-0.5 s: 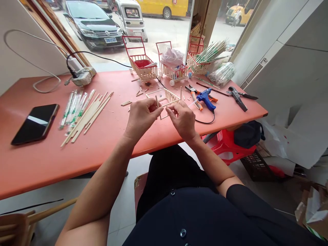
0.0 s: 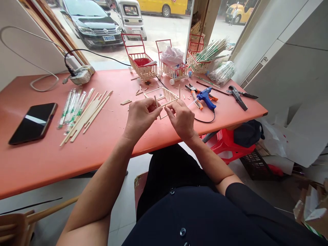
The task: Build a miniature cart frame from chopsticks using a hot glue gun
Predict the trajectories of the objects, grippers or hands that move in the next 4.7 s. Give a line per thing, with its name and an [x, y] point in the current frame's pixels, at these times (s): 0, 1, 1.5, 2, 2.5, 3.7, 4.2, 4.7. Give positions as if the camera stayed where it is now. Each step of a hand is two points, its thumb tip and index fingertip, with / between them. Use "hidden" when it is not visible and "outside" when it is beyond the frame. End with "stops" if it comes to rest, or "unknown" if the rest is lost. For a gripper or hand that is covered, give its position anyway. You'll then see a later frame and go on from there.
blue hot glue gun: [206, 96] [206, 96] [206, 96] [206, 96] [204, 94] [182, 109] [179, 109] [178, 109]
short chopstick piece: [165, 105] [165, 107] [164, 114] [162, 122] [161, 124] [162, 118] [160, 117] [159, 116]
left hand: [160, 108]/[157, 114] [162, 110]/[158, 115] [152, 116]/[148, 107] [163, 123]/[160, 122] [163, 125]/[161, 125] [156, 118]/[160, 118] stops
right hand: [163, 106]/[166, 111] [165, 108]/[168, 114] [168, 112]/[170, 119] [194, 99]/[198, 94] [204, 103]/[208, 97] [185, 114]/[186, 125] [183, 114]/[187, 124] [182, 115]/[193, 125]

